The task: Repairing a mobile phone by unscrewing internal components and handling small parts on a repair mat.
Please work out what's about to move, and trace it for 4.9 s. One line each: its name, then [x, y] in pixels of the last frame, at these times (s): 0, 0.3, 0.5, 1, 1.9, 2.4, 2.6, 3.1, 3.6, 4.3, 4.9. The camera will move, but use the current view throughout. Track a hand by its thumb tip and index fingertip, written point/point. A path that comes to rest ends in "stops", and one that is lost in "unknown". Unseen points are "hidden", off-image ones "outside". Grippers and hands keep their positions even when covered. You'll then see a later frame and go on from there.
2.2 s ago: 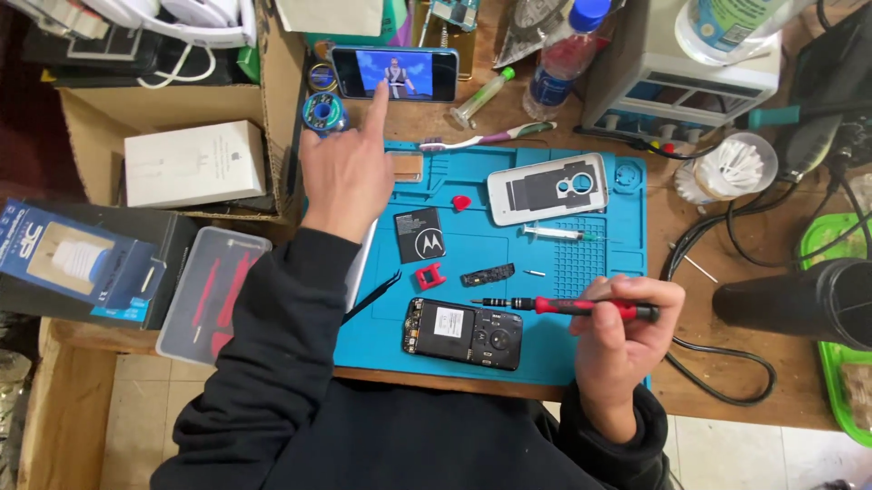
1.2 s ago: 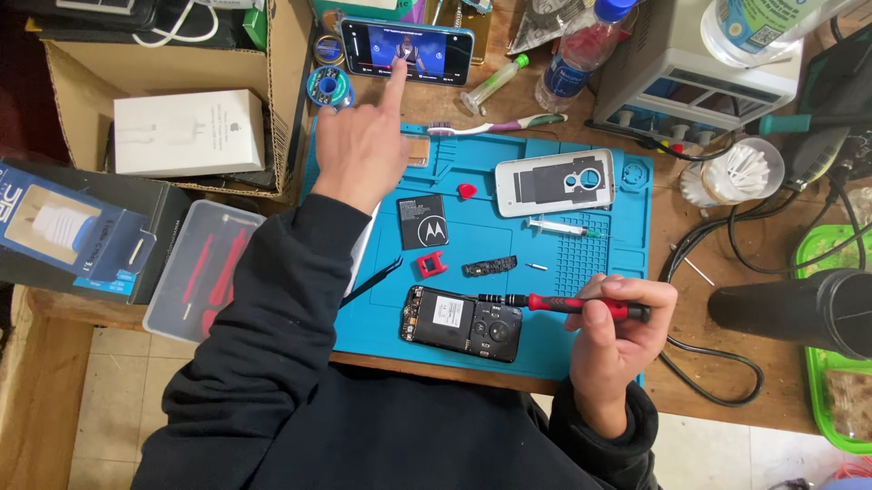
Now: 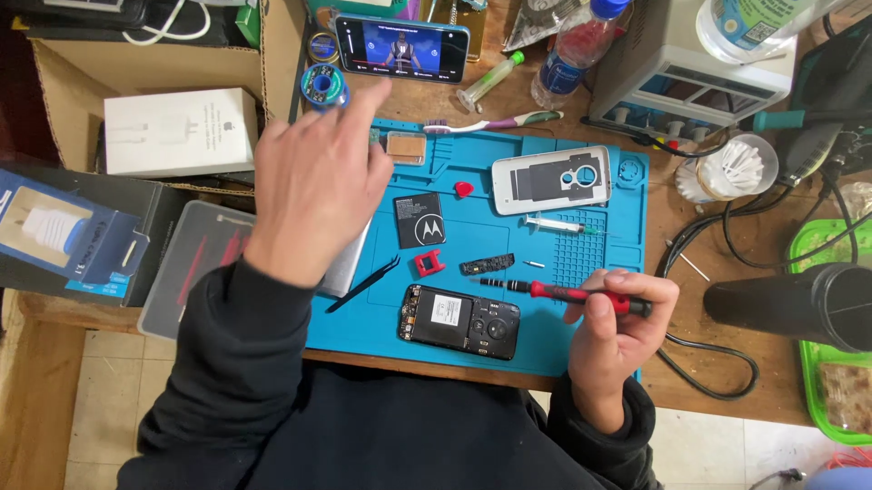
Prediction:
red and black screwdriver: [565, 294] [570, 277] [566, 275] [569, 283] [627, 266] [605, 283] [600, 280] [598, 285] [580, 343] [535, 325] [529, 320]
opened black phone: [459, 323] [459, 323] [459, 323] [459, 323] [455, 323] [426, 279] [411, 280] [403, 290] [405, 290] [404, 284] [403, 282]
left hand: [372, 139]/[379, 81] [432, 246]/[431, 225] [446, 260]/[447, 248] [465, 269]/[456, 270] [450, 357]/[428, 296] [359, 267]/[397, 224] [334, 219]/[410, 210] [354, 205]/[419, 222] [354, 202]/[426, 223] [362, 204]/[428, 225] [364, 208]/[425, 226]
right hand: [600, 297]/[613, 289] [607, 287]/[617, 274] [603, 280]/[611, 270] [607, 281]/[621, 278] [648, 279]/[673, 282] [639, 285]/[657, 294] [633, 283]/[651, 291] [636, 285]/[647, 294] [617, 346]/[649, 344] [557, 321]/[592, 326] [550, 317]/[586, 322]

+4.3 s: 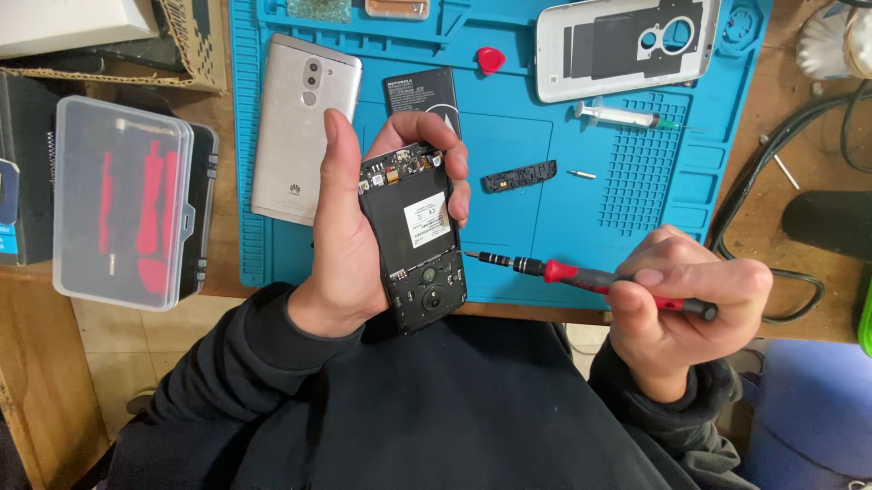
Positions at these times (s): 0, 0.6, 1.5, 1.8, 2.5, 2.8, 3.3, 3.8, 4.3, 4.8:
red and black screwdriver: [589, 279] [581, 273] [569, 282] [547, 263] [547, 265] [547, 265] [540, 266] [542, 269] stops
left hand: [334, 118]/[445, 147] [337, 128]/[441, 149] [336, 133]/[440, 150] [366, 149]/[435, 153] [376, 146]/[439, 157] [375, 141]/[436, 152] [365, 133]/[426, 148] [370, 139]/[429, 152] [372, 142]/[434, 156] [375, 152]/[434, 161]
right hand: [624, 281]/[669, 284] [615, 274]/[661, 278] [582, 302]/[610, 302] [592, 257]/[569, 260] [585, 262]/[574, 232] [561, 314]/[568, 239] [547, 292]/[573, 244] [531, 314]/[565, 249] [532, 328]/[559, 246] [544, 284]/[554, 259]

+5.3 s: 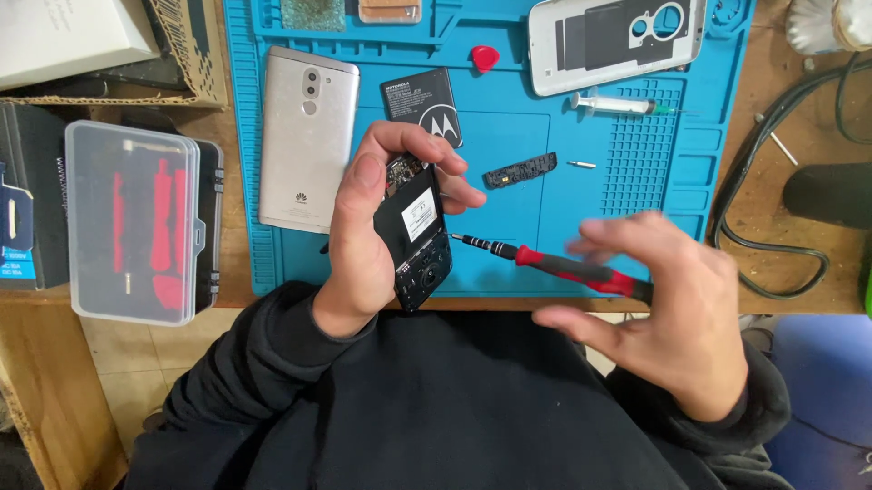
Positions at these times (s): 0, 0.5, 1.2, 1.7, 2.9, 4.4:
red and black screwdriver: [553, 264] [555, 267] [559, 263] [559, 267] [657, 229] [616, 212]
opened black phone: [413, 231] [412, 234] [411, 236] [410, 235] [447, 274] [481, 256]
black curved tweezers: [326, 248] [326, 248] [326, 248] [326, 248] [326, 248] [367, 227]
left hand: [375, 159]/[434, 160] [374, 164]/[434, 162] [374, 166]/[434, 160] [368, 164]/[431, 162] [430, 316]/[441, 227] [375, 210]/[363, 218]
right hand: [537, 322]/[583, 225] [561, 293]/[594, 260] [565, 289]/[622, 237] [575, 288]/[619, 255] [729, 235]/[716, 227] [692, 211]/[672, 209]

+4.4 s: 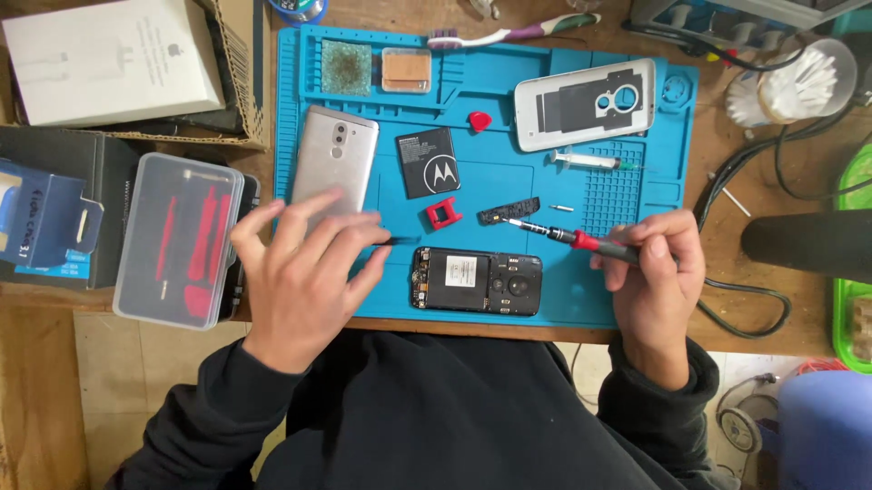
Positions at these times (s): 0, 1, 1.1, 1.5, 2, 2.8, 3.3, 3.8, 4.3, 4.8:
red and black screwdriver: [591, 244] [586, 254] [583, 255] [573, 254] [566, 257] [570, 245] [596, 233] [752, 221] [670, 262] [626, 263]
black curved tweezers: [381, 242] [449, 250] [449, 249] [437, 240] [436, 241] [394, 225] [379, 222] [390, 224] stops
left hand: [388, 232]/[378, 238] [453, 259]/[460, 228] [459, 243]/[459, 226] [443, 232]/[445, 213] [440, 231]/[442, 215] [406, 212]/[402, 212] [390, 214]/[386, 207] [444, 311]/[429, 242] [448, 302]/[426, 242] [449, 298]/[427, 240]
right hand: [653, 242]/[638, 242] [652, 241]/[631, 245] [649, 241]/[630, 248] [635, 247]/[621, 249] [626, 253]/[613, 252] [629, 245]/[615, 243] [659, 239]/[648, 238] [773, 276]/[798, 273] [699, 275]/[742, 277] [633, 254]/[669, 259]

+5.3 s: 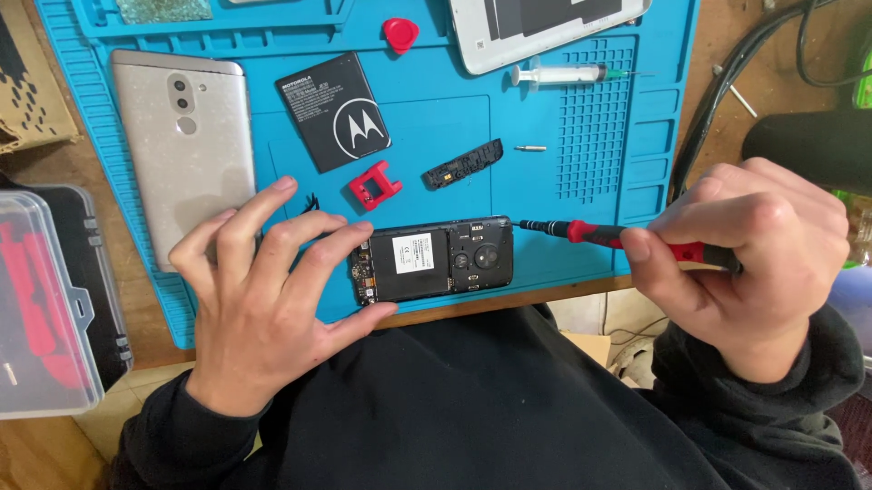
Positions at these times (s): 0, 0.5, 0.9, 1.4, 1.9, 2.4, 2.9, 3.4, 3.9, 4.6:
red and black screwdriver: [616, 237] [603, 244] [593, 243] [572, 257] [536, 278] [542, 269] [531, 264] [563, 244] [549, 272] [555, 269]
left hand: [400, 292]/[358, 229] [400, 295]/[358, 229] [399, 294]/[359, 229] [400, 296]/[358, 229] [393, 298]/[351, 237] [380, 304]/[346, 239] [383, 303]/[345, 238] [387, 306]/[344, 239] [385, 316]/[347, 237] [384, 318]/[346, 238]
right hand: [632, 224]/[663, 231] [607, 239]/[641, 259] [598, 236]/[636, 239] [552, 269]/[608, 259] [500, 300]/[576, 287] [487, 300]/[564, 260] [510, 261]/[520, 225] [549, 230]/[550, 210] [526, 296]/[532, 227] [502, 306]/[530, 170]

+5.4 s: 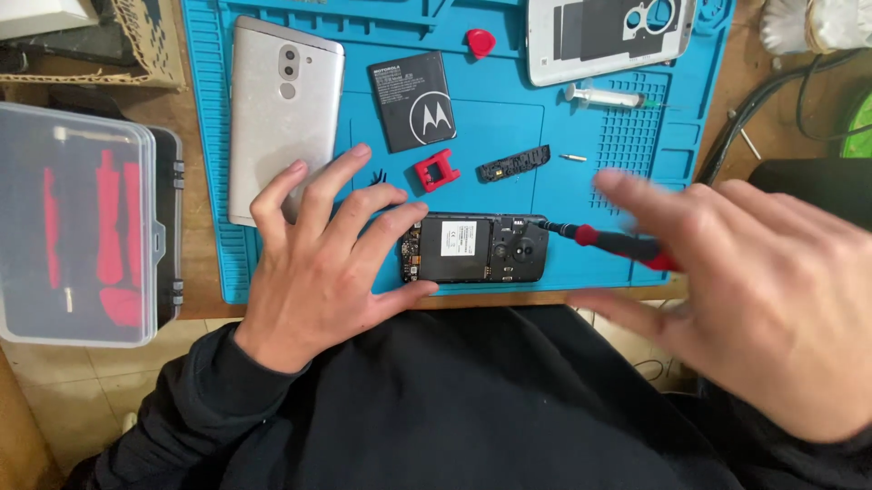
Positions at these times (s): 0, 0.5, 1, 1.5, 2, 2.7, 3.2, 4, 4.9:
red and black screwdriver: [627, 246] [617, 243] [615, 245] [623, 237] [618, 238] [639, 251] [636, 251] [654, 239] [673, 234]
black curved tweezers: [371, 184] [371, 184] [371, 184] [371, 184] [371, 184] [371, 184] [371, 184] [332, 238] [337, 242]
left hand: [446, 274]/[415, 206] [439, 274]/[417, 205] [435, 279]/[419, 207] [441, 280]/[421, 208] [434, 295]/[415, 217] [449, 283]/[431, 220] [382, 206]/[397, 200] [353, 235]/[352, 220] [378, 247]/[377, 220]
right hand: [563, 309]/[608, 171] [596, 247]/[613, 212] [574, 299]/[621, 232] [604, 230]/[626, 220] [616, 259]/[642, 227] [612, 279]/[637, 234] [625, 263]/[644, 250] [645, 246]/[676, 232] [694, 244]/[703, 225]

